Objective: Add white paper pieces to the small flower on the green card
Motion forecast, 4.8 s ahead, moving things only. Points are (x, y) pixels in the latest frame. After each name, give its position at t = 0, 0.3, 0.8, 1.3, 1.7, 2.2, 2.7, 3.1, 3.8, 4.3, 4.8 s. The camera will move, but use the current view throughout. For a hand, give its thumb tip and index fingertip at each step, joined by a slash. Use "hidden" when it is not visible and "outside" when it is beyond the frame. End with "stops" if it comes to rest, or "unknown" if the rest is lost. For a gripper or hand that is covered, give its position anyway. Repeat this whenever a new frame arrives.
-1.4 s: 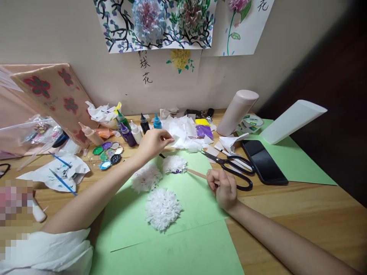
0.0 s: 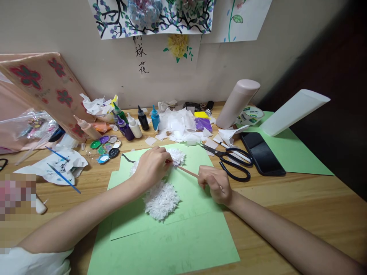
wooden craft stick: (193, 174) (191, 175) (190, 168) (189, 169) (191, 172) (189, 174) (189, 172) (193, 173) (202, 152) (194, 158) (197, 174)
small white tissue paper piece: hidden hidden hidden hidden hidden hidden hidden (154, 142) (185, 160) (188, 170) (164, 159)
left hand: (169, 162)/(171, 164) (170, 161)/(170, 163) (154, 154)/(156, 156) (154, 154)/(156, 155) (155, 154)/(156, 155) (153, 154)/(156, 155) (154, 154)/(155, 154) (151, 146)/(151, 143) (185, 162)/(184, 162) (186, 171)/(185, 172) (163, 156)/(163, 158)
right hand: (206, 175)/(204, 190) (199, 175)/(200, 188) (199, 162)/(200, 179) (198, 165)/(199, 181) (204, 169)/(204, 186) (201, 172)/(201, 188) (199, 170)/(199, 186) (210, 170)/(206, 188) (192, 171)/(197, 162) (190, 175)/(193, 171) (200, 177)/(193, 179)

